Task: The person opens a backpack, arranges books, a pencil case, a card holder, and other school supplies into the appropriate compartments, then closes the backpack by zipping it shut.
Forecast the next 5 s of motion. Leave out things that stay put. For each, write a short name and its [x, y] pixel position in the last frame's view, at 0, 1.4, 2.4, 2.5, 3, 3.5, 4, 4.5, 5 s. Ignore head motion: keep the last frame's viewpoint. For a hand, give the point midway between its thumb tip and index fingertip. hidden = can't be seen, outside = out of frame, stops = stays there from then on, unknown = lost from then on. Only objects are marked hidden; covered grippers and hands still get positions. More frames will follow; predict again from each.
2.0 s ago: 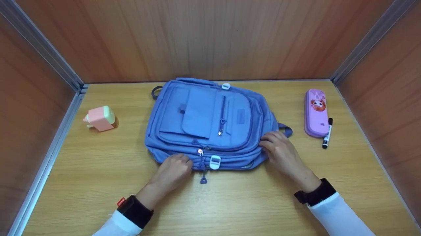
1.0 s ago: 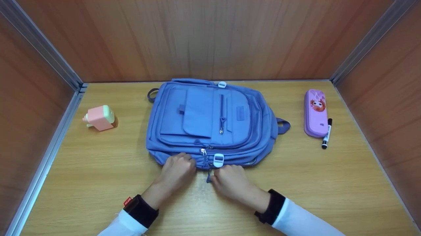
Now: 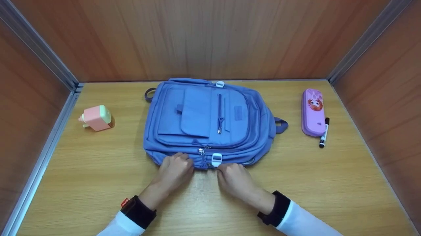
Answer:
blue backpack: [208, 125] [204, 123] [202, 122] [202, 122] [201, 126] [201, 129] [200, 131] [201, 133] [202, 134]
left hand: [185, 166] [169, 161] [173, 160] [180, 161] [221, 175] [221, 176] [213, 180] [205, 181] [198, 179]
right hand: [218, 174] [252, 170] [256, 172] [254, 174] [241, 185] [236, 193] [249, 184] [261, 177] [265, 179]

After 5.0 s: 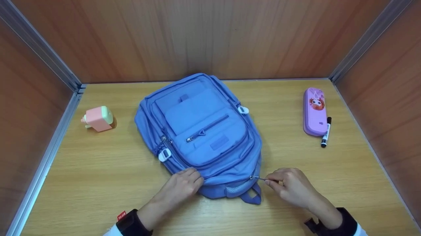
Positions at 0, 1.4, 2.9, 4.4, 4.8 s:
blue backpack: [201, 134] [209, 133] stops
left hand: [194, 179] [175, 165] [223, 176] [214, 182] [213, 183]
right hand: [262, 183] [264, 181] [259, 182] [265, 133] [264, 128]

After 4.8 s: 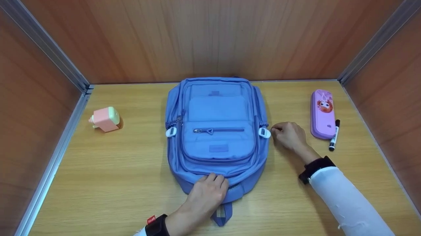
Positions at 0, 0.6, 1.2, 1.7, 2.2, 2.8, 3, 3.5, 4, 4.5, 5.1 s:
blue backpack: [216, 136] [216, 137] [218, 137] [221, 138] [222, 138] [224, 138] [224, 138] [225, 138] [224, 137] [222, 136] [221, 133]
left hand: [218, 185] [200, 181] [188, 178] [207, 181] [213, 179] [175, 140] [172, 140] [170, 143] [172, 150] [178, 160] [184, 166]
right hand: [270, 130] [274, 134] [239, 164] [218, 186] [224, 187] [233, 187] [235, 187] [244, 185] [252, 180] [261, 170] [268, 155]

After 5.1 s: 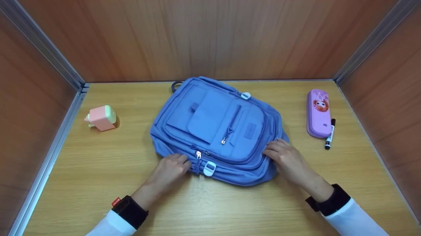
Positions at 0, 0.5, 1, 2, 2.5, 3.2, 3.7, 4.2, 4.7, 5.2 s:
blue backpack: [218, 132] [219, 130] [221, 130] [222, 130] [222, 129] [219, 130] [215, 129] [212, 127] stops
left hand: [182, 166] [193, 170] [198, 171] [202, 173] [197, 172] [190, 171] [178, 164] [169, 156] [164, 151] [204, 167]
right hand: [266, 154] [269, 143] [236, 165] [220, 166] [236, 164] [248, 165] [255, 166] [259, 164] [256, 166] [246, 173]

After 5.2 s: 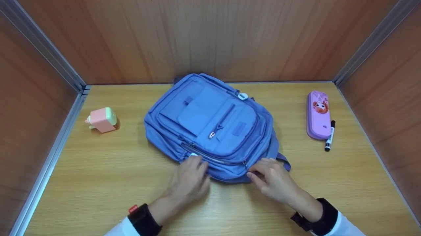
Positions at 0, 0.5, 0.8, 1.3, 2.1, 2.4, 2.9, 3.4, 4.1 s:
blue backpack: [210, 129] [210, 131] [210, 132] [208, 135] [208, 137] [207, 138] [207, 139] [210, 140] [214, 140]
left hand: [204, 169] [226, 168] [221, 171] [212, 176] [206, 177] [203, 178] [191, 176] [185, 170] [178, 164]
right hand: [245, 175] [238, 181] [243, 180] [251, 176] [255, 173] [262, 164] [270, 161] [270, 166] [266, 175]

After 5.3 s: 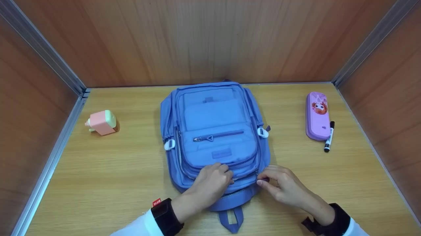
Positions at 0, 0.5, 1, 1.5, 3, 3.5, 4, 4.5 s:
left hand: [227, 179] [220, 179] [219, 180] [219, 180] [219, 173] stops
right hand: [255, 183] [266, 165] [262, 142] [256, 135] [264, 135] [257, 148] [258, 144] [260, 146]

